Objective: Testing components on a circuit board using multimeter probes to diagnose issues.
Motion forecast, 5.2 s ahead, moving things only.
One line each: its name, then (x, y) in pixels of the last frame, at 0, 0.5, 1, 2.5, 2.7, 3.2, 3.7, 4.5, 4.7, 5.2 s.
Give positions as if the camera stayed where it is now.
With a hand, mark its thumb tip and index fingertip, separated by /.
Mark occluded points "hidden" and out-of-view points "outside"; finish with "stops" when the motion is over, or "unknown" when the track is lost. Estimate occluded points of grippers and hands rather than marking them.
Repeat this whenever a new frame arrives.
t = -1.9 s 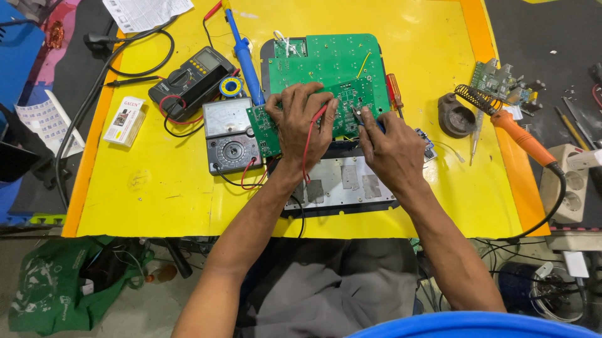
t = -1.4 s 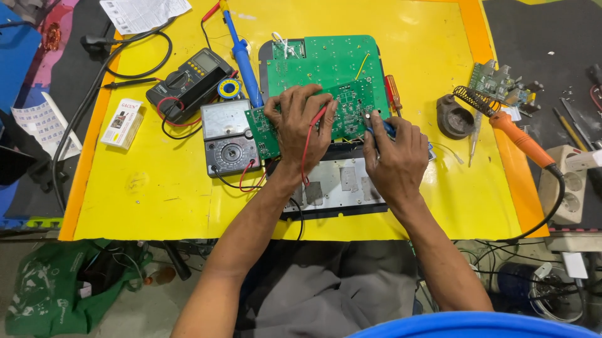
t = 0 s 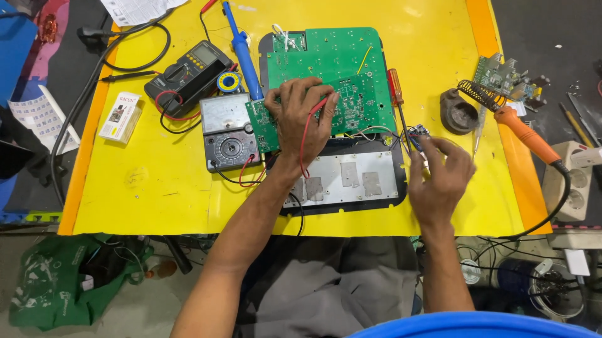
blue-handled cutting pliers: (420, 155) (435, 153) stops
red multimeter probe: (320, 105) (317, 107) (319, 106) (328, 115) stops
left hand: (336, 93)/(331, 93) (337, 96)/(332, 94) (336, 95)/(331, 93) (349, 109)/(348, 103) (349, 110)/(349, 102) (350, 109)/(353, 102) (351, 111)/(354, 102) (349, 110)/(350, 103) stops
right hand: (413, 153)/(418, 142) (278, 274)/(274, 262) (387, 289)/(392, 284) (396, 131)/(388, 122) (396, 133)/(387, 123) (396, 135)/(388, 125) (393, 137)/(386, 126) (370, 128)/(373, 120) stops

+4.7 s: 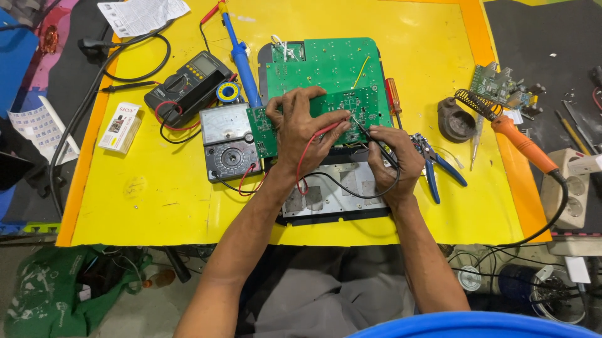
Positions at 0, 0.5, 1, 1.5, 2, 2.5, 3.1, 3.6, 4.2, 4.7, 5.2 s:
black multimeter probe: (370, 135) (370, 135) (369, 135) (369, 135) (375, 140) (375, 137) (381, 149) stops
left hand: (348, 122)/(349, 115) (348, 122)/(349, 115) (348, 123)/(348, 116) (348, 122)/(348, 116) (349, 123)/(347, 117) (350, 122)/(349, 115) (346, 115)/(343, 108) (347, 116)/(343, 110) (346, 115)/(343, 109) (346, 115)/(343, 106) (341, 110)/(339, 103)

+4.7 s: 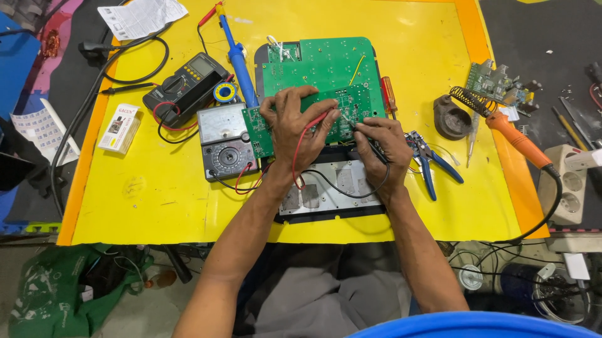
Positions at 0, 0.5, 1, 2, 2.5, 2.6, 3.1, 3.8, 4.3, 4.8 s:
red multimeter probe: (318, 119) (314, 116) (313, 117) (312, 112) (311, 110) (311, 111) (311, 111) (308, 111) (309, 112) (304, 112)
left hand: (339, 112)/(336, 103) (333, 107)/(332, 100) (333, 105)/(331, 98) (330, 104)/(327, 99) (330, 102)/(326, 98) (330, 101)/(327, 98) (330, 101)/(327, 97) (328, 101)/(326, 97) (328, 102)/(325, 99) (324, 99)/(321, 94)
right hand: (360, 129)/(361, 122) (355, 132)/(357, 125) (353, 134)/(355, 126) (190, 316)/(170, 303) unknown

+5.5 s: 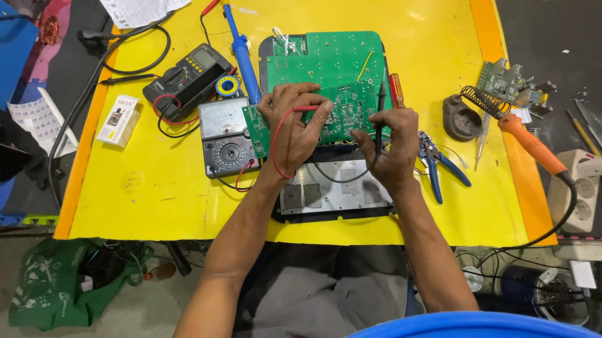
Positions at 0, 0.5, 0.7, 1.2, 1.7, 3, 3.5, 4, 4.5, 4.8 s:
red multimeter probe: (309, 108) (307, 111) (309, 111) (311, 117) stops
black multimeter probe: (380, 113) (368, 151) (366, 153) (363, 155) stops
left hand: (330, 103)/(326, 107) (331, 112)/(323, 117) (331, 111)/(323, 117) (332, 117)/(321, 124) (333, 123)/(322, 126) (331, 121)/(322, 126) (331, 123)/(323, 127) stops
right hand: (361, 129)/(372, 114) (355, 151)/(357, 145) (353, 150)/(354, 147) (352, 150)/(352, 147) (349, 151)/(350, 147) stops

